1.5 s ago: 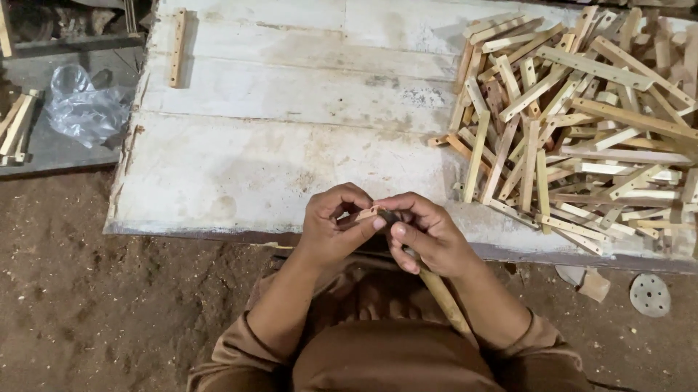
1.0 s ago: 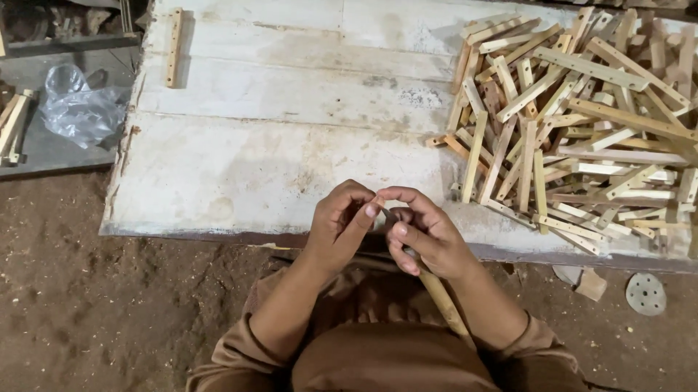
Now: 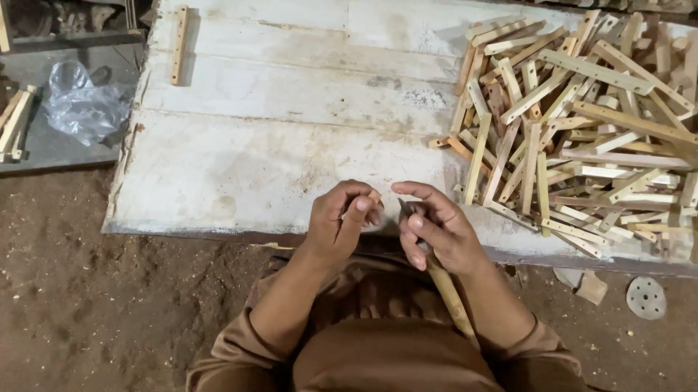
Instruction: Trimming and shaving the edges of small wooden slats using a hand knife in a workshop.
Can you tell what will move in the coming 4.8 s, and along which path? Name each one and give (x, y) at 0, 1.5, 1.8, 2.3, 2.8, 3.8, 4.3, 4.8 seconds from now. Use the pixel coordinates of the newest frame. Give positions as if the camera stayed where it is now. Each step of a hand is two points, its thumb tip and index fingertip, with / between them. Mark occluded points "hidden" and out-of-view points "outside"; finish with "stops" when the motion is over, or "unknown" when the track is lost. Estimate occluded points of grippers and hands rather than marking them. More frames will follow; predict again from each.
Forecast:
knife with long wooden handle: (438, 272) (428, 274) (444, 261) (438, 259) (470, 246) (431, 264) (436, 265) (437, 263)
pinkish wooden slat with holes: (369, 209) (365, 217) (355, 193) (353, 199) (391, 208) (382, 191) stops
left hand: (365, 196)/(377, 202) (381, 214)/(372, 211) (341, 177)/(350, 160) (310, 185)/(307, 177) (348, 232)/(358, 219) (383, 198)/(386, 177) (386, 197)/(384, 174) (388, 196)/(391, 177)
right hand: (412, 220)/(396, 190) (399, 221)/(385, 201) (421, 201)/(409, 169) (403, 210)/(395, 196) (439, 197)/(441, 171) (402, 208)/(393, 179) (410, 212)/(398, 180) (412, 205)/(400, 185)

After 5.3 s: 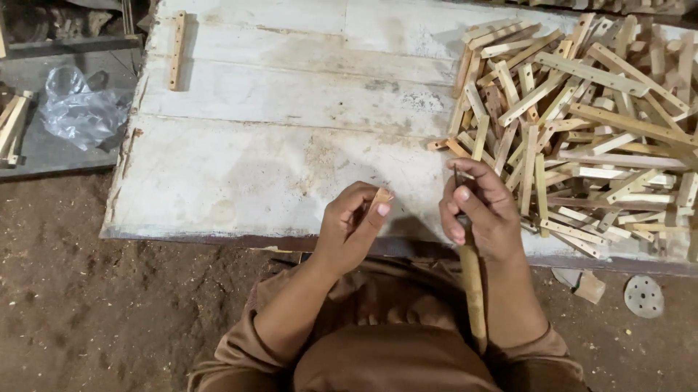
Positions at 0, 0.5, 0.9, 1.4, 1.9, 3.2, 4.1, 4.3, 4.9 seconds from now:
knife with long wooden handle: (469, 257) (431, 269) (430, 264) (432, 268) (424, 276) (425, 277) (428, 277) (439, 258) (425, 272)
pinkish wooden slat with holes: (377, 205) (376, 206) (371, 223) (334, 189) (365, 205) (367, 209) (366, 214) (372, 226) (368, 206)
left hand: (386, 198)/(393, 200) (383, 201)/(391, 183) (382, 197)/(389, 181) (314, 167)/(320, 151) (375, 203)/(375, 195) (376, 207)/(373, 203) (383, 210)/(373, 205) (392, 229)/(380, 217) (375, 198)/(377, 209)
right hand: (461, 190)/(452, 162) (400, 214)/(393, 184) (399, 212)/(392, 193) (401, 215)/(392, 195) (392, 223)/(379, 193) (391, 224)/(375, 196) (395, 223)/(380, 203) (415, 198)/(401, 180) (393, 221)/(379, 195)

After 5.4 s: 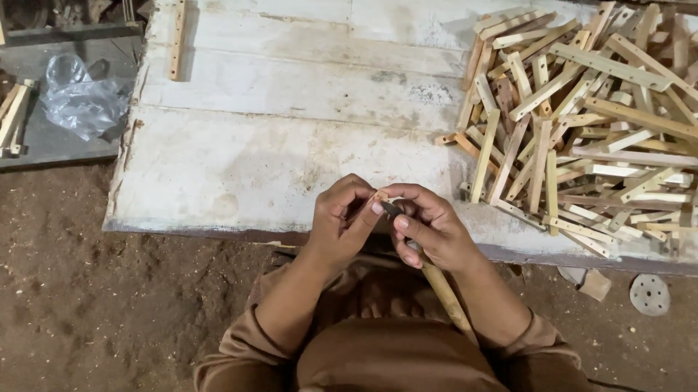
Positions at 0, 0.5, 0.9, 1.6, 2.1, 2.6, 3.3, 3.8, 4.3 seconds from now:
knife with long wooden handle: (431, 272) (444, 262) (432, 273) (432, 269) (439, 266) (446, 254) (410, 189) (268, 59) (242, 49)
pinkish wooden slat with holes: (371, 204) (374, 210) (366, 211) (375, 200) (372, 200) (388, 203) (349, 170) (210, 54) (181, 34)
left hand: (381, 199)/(378, 207) (387, 201)/(384, 211) (384, 204)/(379, 206) (374, 189)/(384, 194) (380, 191)/(387, 194) (379, 204)/(391, 190) (355, 192)/(347, 171) (211, 96)/(214, 93) (181, 73)/(177, 70)
right hand: (399, 219)/(384, 195) (420, 202)/(405, 180) (403, 219)/(387, 200) (402, 217)/(391, 192) (415, 208)/(404, 180) (414, 195)/(409, 162) (365, 139)/(370, 136) (211, 11)/outside (185, 2)/outside

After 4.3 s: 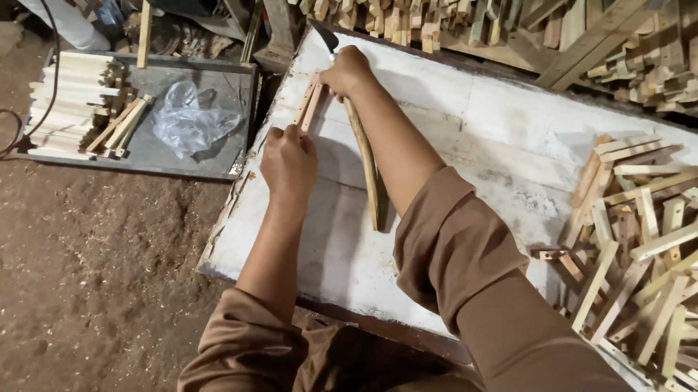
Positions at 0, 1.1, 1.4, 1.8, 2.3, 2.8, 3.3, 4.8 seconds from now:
knife with long wooden handle: (357, 125) outside outside outside outside outside outside outside
pale yellow wooden slat with holes: (594, 285) (583, 296) (583, 317) (551, 334) (547, 337) (557, 348) (565, 357) (512, 350)
left hand: (300, 140)/(297, 136) (620, 269)/(592, 259) (595, 301)/(588, 288) (537, 327)/(553, 310) (533, 332)/(550, 314) (556, 345)/(561, 324) (558, 352)/(568, 332) (528, 354)/(512, 341)
right hand: (323, 81)/(338, 66) (695, 365)/(667, 317) (661, 331)/(641, 293) (567, 358)/(555, 313) (556, 358)/(547, 326) (579, 349)/(567, 324) (578, 340)/(568, 314) (538, 366)/(524, 336)

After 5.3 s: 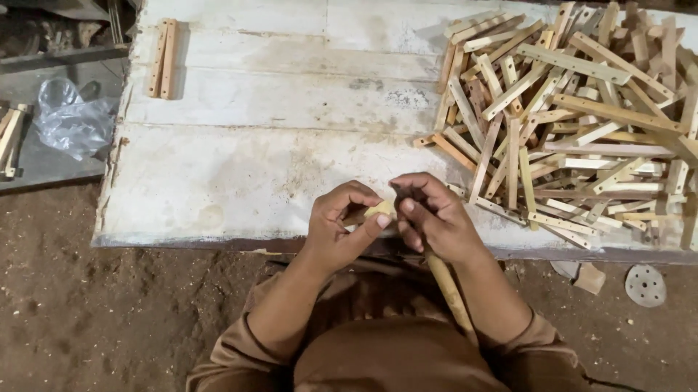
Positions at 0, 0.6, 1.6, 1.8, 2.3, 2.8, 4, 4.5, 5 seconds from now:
knife with long wooden handle: (437, 265) (428, 276) (430, 273) (447, 260) (427, 274) (429, 272) (431, 274) (430, 258) (433, 254)
pale yellow wooden slat with holes: (369, 215) (375, 203) (369, 206) (372, 204) (371, 200) (372, 200) (373, 203) (345, 201) (372, 246)
left hand: (388, 215)/(377, 207) (380, 200)/(379, 205) (381, 201)/(374, 201) (372, 200)/(378, 203) (376, 196)/(380, 206) (376, 194)/(380, 209) (381, 201)/(373, 208) (297, 182)/(331, 204) (396, 227)/(400, 207)
right hand: (410, 204)/(397, 188) (398, 222)/(388, 194) (400, 214)/(387, 195) (431, 195)/(419, 174) (396, 217)/(382, 191) (398, 215)/(384, 195) (395, 219)/(380, 197) (389, 205)/(378, 185) (385, 217)/(388, 183)

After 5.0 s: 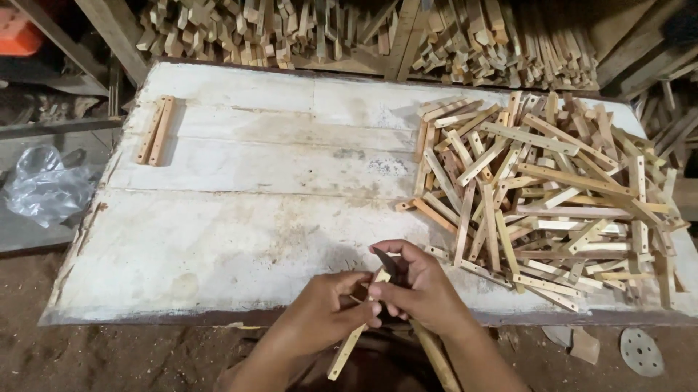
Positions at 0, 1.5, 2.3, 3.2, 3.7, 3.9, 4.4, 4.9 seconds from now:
knife with long wooden handle: (423, 332) (419, 346) (422, 339) (435, 341) (417, 355) (419, 355) (432, 342) (416, 356)
pale yellow wooden slat with holes: (359, 324) (365, 263) (367, 260) (363, 267) (356, 276) stops
left hand: (384, 304)/(386, 280) (365, 270)/(367, 247) (371, 278)/(369, 256) (367, 274)/(382, 269) (365, 276)/(357, 282) (365, 276)/(357, 278) (357, 273)/(359, 264) (361, 276)/(358, 282)
right hand: (371, 292)/(373, 256) (384, 284)/(374, 256) (386, 280)/(375, 255) (407, 280)/(393, 246) (378, 297)/(363, 270) (380, 296)/(364, 269) (399, 278)/(384, 252) (374, 296)/(359, 270)

